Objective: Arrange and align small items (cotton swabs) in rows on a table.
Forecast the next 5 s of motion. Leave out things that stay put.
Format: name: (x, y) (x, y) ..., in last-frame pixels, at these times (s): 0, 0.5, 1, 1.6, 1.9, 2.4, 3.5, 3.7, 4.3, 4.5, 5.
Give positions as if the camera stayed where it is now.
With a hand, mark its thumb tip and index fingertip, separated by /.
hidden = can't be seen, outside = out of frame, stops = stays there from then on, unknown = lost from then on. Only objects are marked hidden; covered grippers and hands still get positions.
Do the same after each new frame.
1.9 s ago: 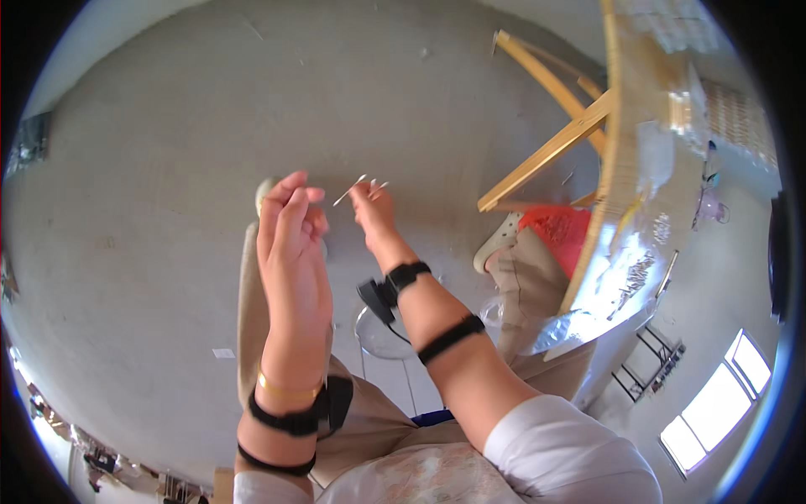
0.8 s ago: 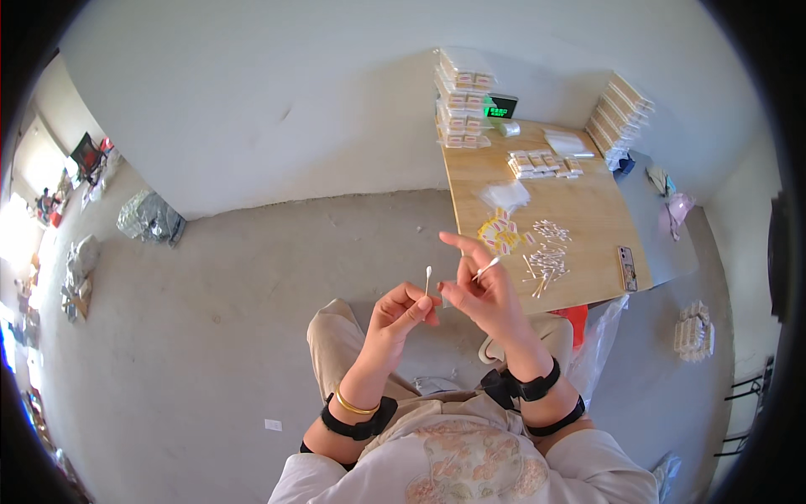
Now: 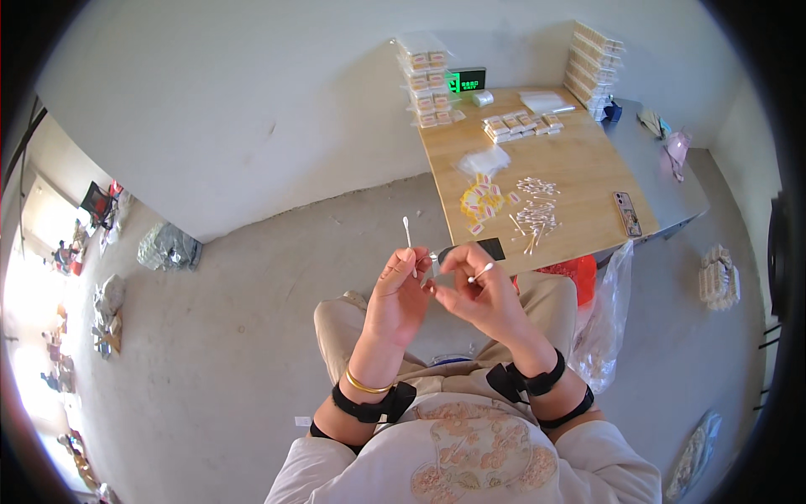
wooden cotton swab: (411, 246) (422, 245) (439, 245) (461, 267) (483, 299) (494, 294) (501, 296) (499, 298) (497, 310) (498, 314) (476, 286)
wooden cotton swab: (480, 273) (490, 284) (488, 281) (546, 283) (566, 300) (579, 301) (583, 311) (577, 315) (564, 346) (561, 346) (559, 368)
left hand: (406, 257)/(410, 258) (416, 257)/(424, 254) (435, 256)/(444, 252) (471, 275)/(477, 269) (498, 297)/(501, 289) (508, 295)/(513, 287) (514, 302)/(520, 295) (510, 304)/(516, 297) (508, 309)/(512, 302) (510, 311)/(513, 305) (491, 290)/(495, 288)
right hand: (436, 291)/(449, 286) (448, 297)/(462, 289) (451, 290)/(454, 281) (499, 281)/(500, 276) (519, 296)/(516, 292) (541, 295)/(535, 287) (550, 297)/(540, 300) (545, 303)/(536, 305) (536, 323)/(553, 316) (535, 320)/(553, 316) (520, 354)/(534, 346)

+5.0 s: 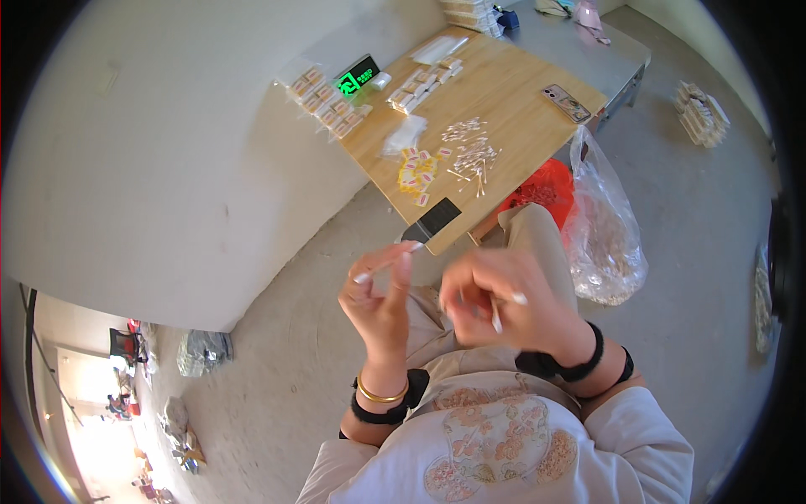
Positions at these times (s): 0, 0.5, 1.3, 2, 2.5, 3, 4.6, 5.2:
wooden cotton swab: (388, 262) (376, 261) (399, 271) (418, 237) (456, 202) (503, 218) (501, 191) (493, 224)
wooden cotton swab: (506, 304) (481, 258) (474, 288) (502, 211) (537, 191) (551, 212) (514, 193) (550, 194)
left hand: (407, 258)/(407, 254) (389, 261)/(394, 255) (420, 263)/(417, 257) (434, 238)/(436, 230) (472, 206)/(470, 197) (500, 223)/(497, 216) (498, 184)/(497, 184) (489, 214)/(495, 211)
right hand: (455, 307)/(457, 294) (453, 271)/(453, 259) (446, 266)/(449, 256) (460, 227)/(457, 225) (500, 197)/(493, 196) (525, 216)/(527, 217) (495, 205)/(493, 191) (511, 202)/(508, 176)

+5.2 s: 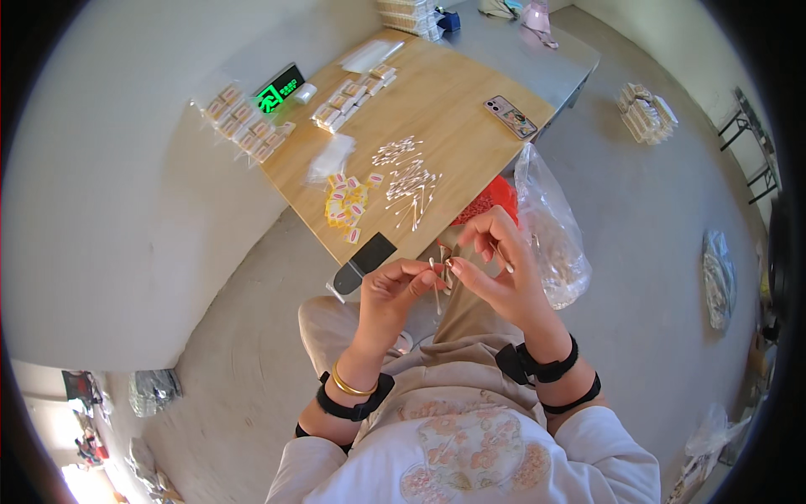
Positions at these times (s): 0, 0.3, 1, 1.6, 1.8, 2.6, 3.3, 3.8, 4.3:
wooden cotton swab: (436, 286) (431, 308) (456, 297) hidden hidden hidden hidden hidden hidden
wooden cotton swab: (502, 258) (496, 289) (490, 317) (500, 237) (488, 252) (440, 282) (429, 272) stops
left hand: (431, 276)/(437, 270) (425, 301)/(430, 295) (449, 320)/(449, 297) (453, 294)/(452, 272) (463, 281)/(463, 260) (434, 273)/(441, 277) (417, 272)/(426, 270) (414, 269)/(421, 269) (417, 269)/(419, 270)
right hand: (458, 268)/(454, 238) (445, 296)/(437, 263) (462, 302)/(465, 293) (497, 241)/(484, 233) (489, 260)/(466, 261) (468, 291)/(449, 298) (458, 280)/(440, 286) (448, 292)/(449, 280) (435, 277)/(431, 277)

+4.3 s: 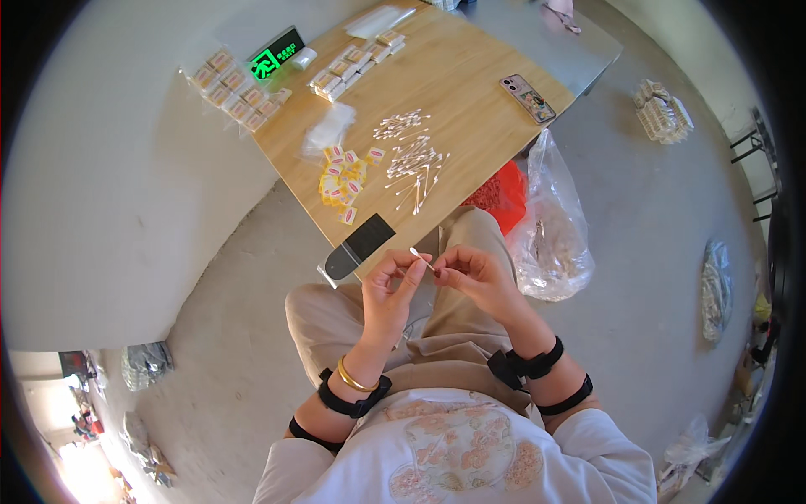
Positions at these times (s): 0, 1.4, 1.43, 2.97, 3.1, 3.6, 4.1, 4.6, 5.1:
wooden cotton swab: (427, 262) (436, 195) (436, 195) hidden hidden hidden hidden hidden hidden
pile of loose cotton swabs: (416, 164) (416, 164) (416, 164) (436, 157) (429, 153) (395, 180) (421, 170) stops
left hand: (418, 263)/(421, 264) (410, 213)/(405, 196) (408, 213)/(405, 197) (442, 189)/(415, 159) (439, 186)/(415, 161) (418, 189)/(392, 172) (428, 219)/(397, 162) (428, 221)/(397, 166) (430, 223)/(409, 162)
right hand: (438, 273)/(433, 272) (446, 191)/(440, 181) (446, 191)/(441, 182) (456, 169)/(461, 163) (451, 169)/(455, 163) (435, 177)/(431, 169) (437, 152)/(430, 142) (425, 153)/(416, 148) (424, 145)/(414, 143)

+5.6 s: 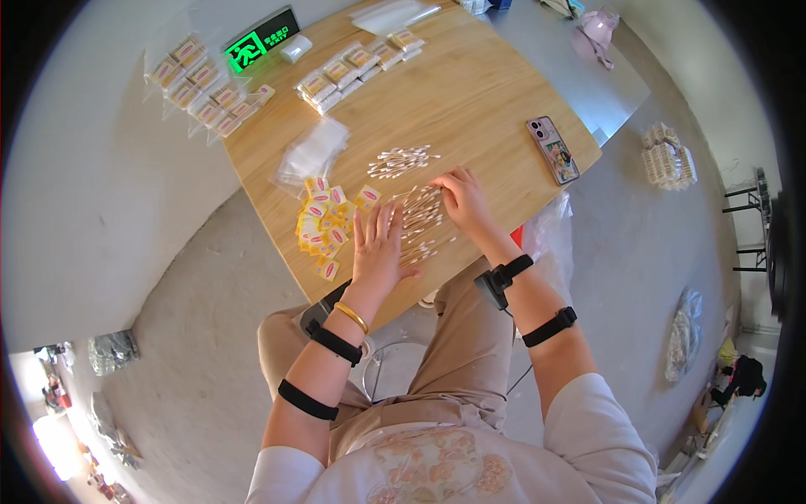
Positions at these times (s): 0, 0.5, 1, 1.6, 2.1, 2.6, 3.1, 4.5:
left hand: (420, 273)/(398, 206) (441, 239)/(417, 197) (437, 244)/(420, 194) (437, 252)/(416, 203) (438, 256)/(421, 204) (441, 248)/(417, 198) (421, 253)/(398, 207) (436, 241)/(408, 199)
right hand: (445, 188)/(433, 185) (463, 193)/(459, 183) (459, 196)/(458, 187) (455, 196)/(455, 186) stops

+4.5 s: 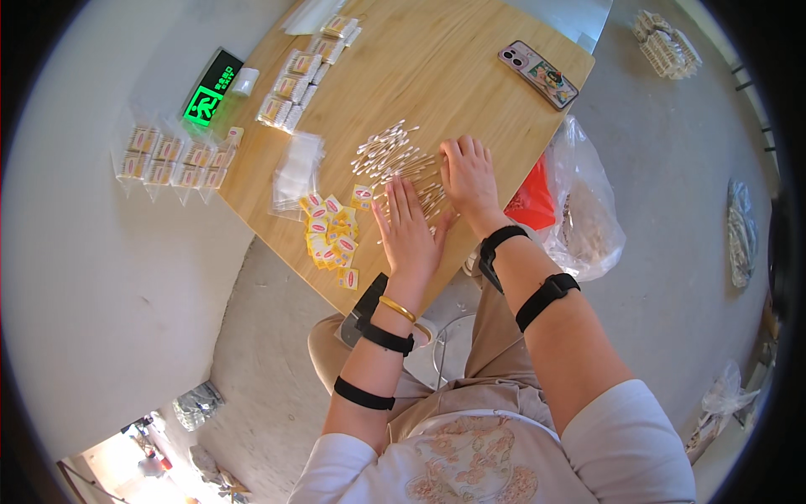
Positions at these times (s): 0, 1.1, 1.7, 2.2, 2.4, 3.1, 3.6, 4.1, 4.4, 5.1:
pile of loose cotton swabs: (416, 197) (418, 206) (420, 209) (422, 206) (423, 204) (413, 205) (416, 206) (411, 208) stops
left hand: (448, 214)/(404, 182) (448, 223)/(403, 188) (459, 227)/(409, 195) (449, 220)/(408, 185) (435, 221)/(393, 186) (416, 211)/(376, 189) (418, 235)/(382, 198) (420, 248)/(376, 187) (421, 238)/(389, 190) (425, 238)/(391, 207)
right hand: (447, 162)/(445, 152) (442, 166)/(444, 151) (443, 164)/(443, 152) (443, 165)/(444, 151) (446, 160)/(445, 150) (430, 191)/(424, 167) (450, 201)/(440, 180) (442, 212)/(420, 182) (438, 246)/(426, 195) (423, 238)/(409, 197)

